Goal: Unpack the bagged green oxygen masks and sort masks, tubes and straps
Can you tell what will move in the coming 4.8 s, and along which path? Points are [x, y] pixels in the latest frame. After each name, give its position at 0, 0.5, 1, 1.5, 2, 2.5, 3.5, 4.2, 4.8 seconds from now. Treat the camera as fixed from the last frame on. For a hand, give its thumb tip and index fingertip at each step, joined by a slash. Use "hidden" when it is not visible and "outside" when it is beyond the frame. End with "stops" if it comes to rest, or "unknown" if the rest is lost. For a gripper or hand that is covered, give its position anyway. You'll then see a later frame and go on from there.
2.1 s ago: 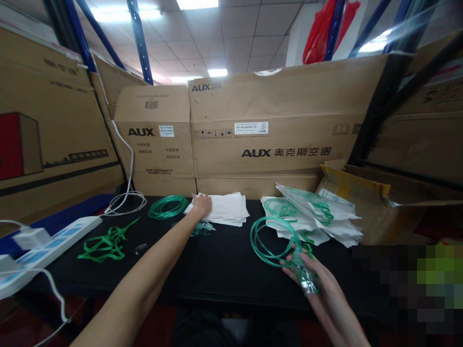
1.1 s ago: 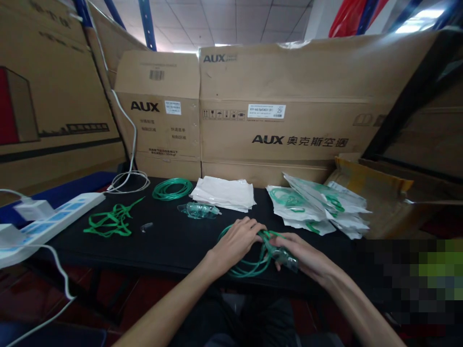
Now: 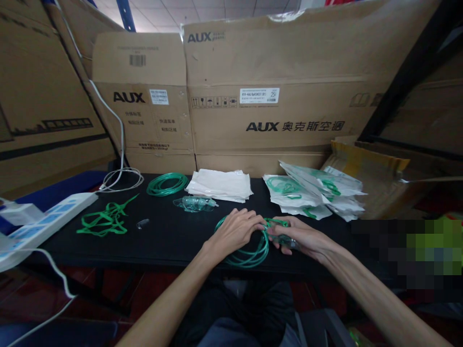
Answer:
coiled green oxygen tube: [243, 243] [242, 245] [241, 244] [246, 239] [244, 238] [247, 246] [176, 167] [168, 181] [173, 180]
clear green oxygen mask: [285, 239] [273, 239] [303, 256] [308, 257] [277, 227] [282, 239] [292, 242] [291, 241] [269, 235]
green elastic strap: [276, 224] [264, 224] [288, 239] [304, 236] [272, 221] [279, 233] [293, 228] [293, 228] [265, 233]
left hand: [258, 227]/[262, 228] [255, 227]/[259, 232] [256, 227]/[261, 230] [252, 217]/[258, 206] [231, 230]/[223, 224] [231, 232]/[228, 229] [162, 158]/[167, 157] [160, 176]/[153, 173] [170, 192]/[174, 184]
right hand: [264, 233]/[269, 233] [275, 241]/[268, 238] [281, 240]/[287, 252] [288, 241]/[295, 247] [264, 227]/[270, 230] [269, 238]/[275, 240] [281, 226]/[278, 232] [282, 227]/[279, 234] [264, 213]/[257, 224]

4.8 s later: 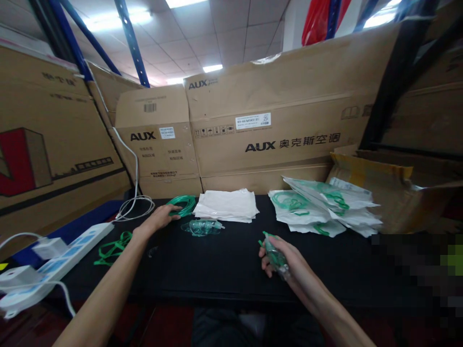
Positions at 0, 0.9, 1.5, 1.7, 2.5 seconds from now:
clear green oxygen mask: [276, 258] [259, 244] [251, 237] [250, 236] [260, 239]
green elastic strap: [272, 256] [264, 258] [253, 253] [245, 241] [251, 242]
small metal nose clip: [284, 270] [264, 245] hidden hidden hidden
left hand: [178, 216]/[182, 208] [254, 255]/[251, 239] [248, 245]/[243, 226] [246, 240]/[239, 230] [251, 249]/[259, 247]
right hand: [268, 235]/[264, 246] [271, 228]/[263, 245] [260, 245]/[257, 240] [256, 250]/[254, 238] [255, 252]/[264, 226]

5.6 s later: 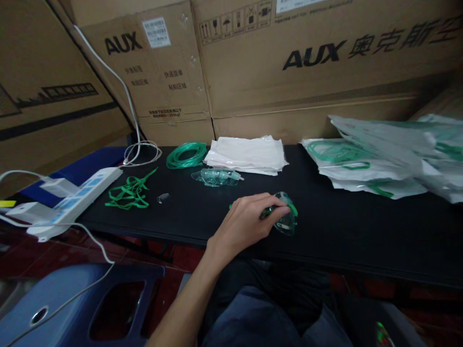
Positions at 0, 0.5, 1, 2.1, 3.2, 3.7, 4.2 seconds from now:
clear green oxygen mask: [285, 215] [282, 214] [284, 213] [289, 210] [309, 204] [307, 210] [309, 209]
small metal nose clip: [284, 227] [281, 225] [284, 225] hidden hidden [309, 221] [311, 219]
left hand: [288, 212]/[289, 214] [289, 211]/[290, 213] [286, 209]/[287, 213] [292, 212]/[282, 219] [295, 219]/[284, 221] [284, 216]/[275, 225] [288, 215]/[274, 222]

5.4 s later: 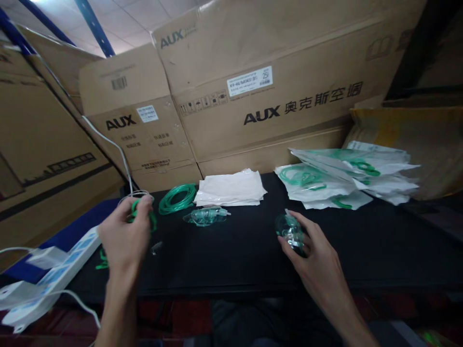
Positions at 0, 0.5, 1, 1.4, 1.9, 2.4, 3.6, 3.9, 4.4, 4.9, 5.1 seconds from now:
clear green oxygen mask: [291, 232] [287, 233] [276, 227] [270, 222] [269, 237] [274, 233] [278, 246] [275, 248] stops
green elastic strap: [141, 213] [126, 242] stops
small metal nose clip: [294, 241] [292, 241] [280, 240] [271, 238] [262, 235] [264, 229] [266, 241] [261, 241] [258, 244] [230, 210] [224, 235]
left hand: [147, 201]/[148, 213] [126, 229]/[119, 236] [216, 226]/[213, 221] [268, 238]/[269, 232] [261, 239]/[266, 236] [263, 238]/[262, 238] [264, 249]/[270, 235] [259, 249]/[264, 234] [258, 250]/[263, 238] [233, 215]/[233, 208] [222, 237]/[222, 230]
right hand: [282, 234]/[286, 212] [279, 235]/[282, 212] [284, 225]/[276, 209] [278, 227]/[271, 212] [268, 239]/[265, 227] [270, 235]/[263, 222] [270, 234]/[260, 236] [267, 244]/[263, 235] [267, 252]/[265, 248] stops

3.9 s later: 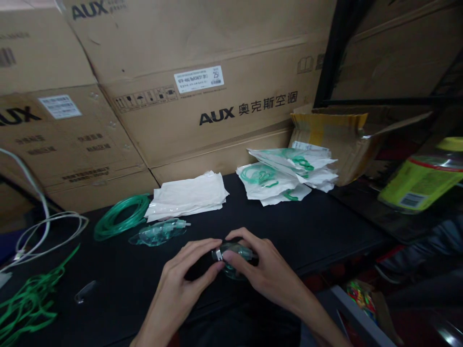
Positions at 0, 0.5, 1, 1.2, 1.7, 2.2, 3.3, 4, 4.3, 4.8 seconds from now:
clear green oxygen mask: [234, 258] [235, 259] [231, 261] [231, 261] [227, 263] [227, 264] [206, 244] [166, 230] [164, 233] [162, 234]
small metal nose clip: [218, 254] [216, 259] [184, 225] [178, 256] [98, 293] [85, 298] hidden [87, 290] stops
left hand: [219, 263]/[223, 245] [217, 266]/[222, 250] [188, 230]/[189, 220] [177, 258]/[178, 249] [107, 299]/[110, 276] [96, 305]/[96, 286] [109, 268]/[111, 256] [158, 233]/[162, 221] stops
right hand: [225, 256]/[222, 246] [226, 265]/[224, 260] [225, 268]/[225, 262] [224, 267]/[223, 263] [223, 268]/[223, 261] [223, 270]/[222, 261] [205, 250]/[201, 233] [176, 240]/[170, 223] stops

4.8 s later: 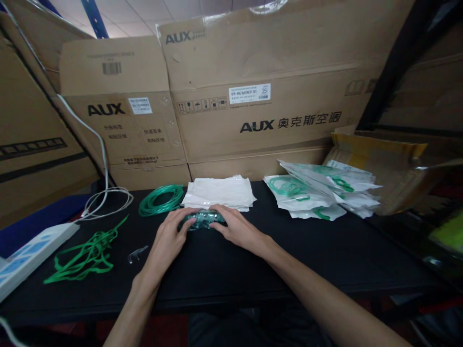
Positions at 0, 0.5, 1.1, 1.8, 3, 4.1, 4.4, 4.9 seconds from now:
white and clear packaging bag: [297, 196] [297, 196] [298, 186] [297, 188] [237, 155] [232, 168] [237, 166] [226, 172]
green oxygen mask with tube and strap: [294, 192] [294, 192] [295, 185] [299, 190] [245, 150] [246, 184] [250, 185] [260, 205]
left hand: [194, 218]/[198, 212] [191, 217]/[191, 207] [282, 201]/[285, 191] [292, 180]/[291, 181] [233, 170]/[230, 164] [223, 178]/[225, 182] [223, 175]/[228, 185] [211, 180]/[214, 184]
right hand: [209, 226]/[205, 215] [236, 228]/[230, 213] [287, 201]/[279, 184] [318, 191]/[305, 191] [270, 185]/[263, 185] [259, 197]/[261, 194] [263, 198]/[266, 194] [279, 209]/[280, 204]

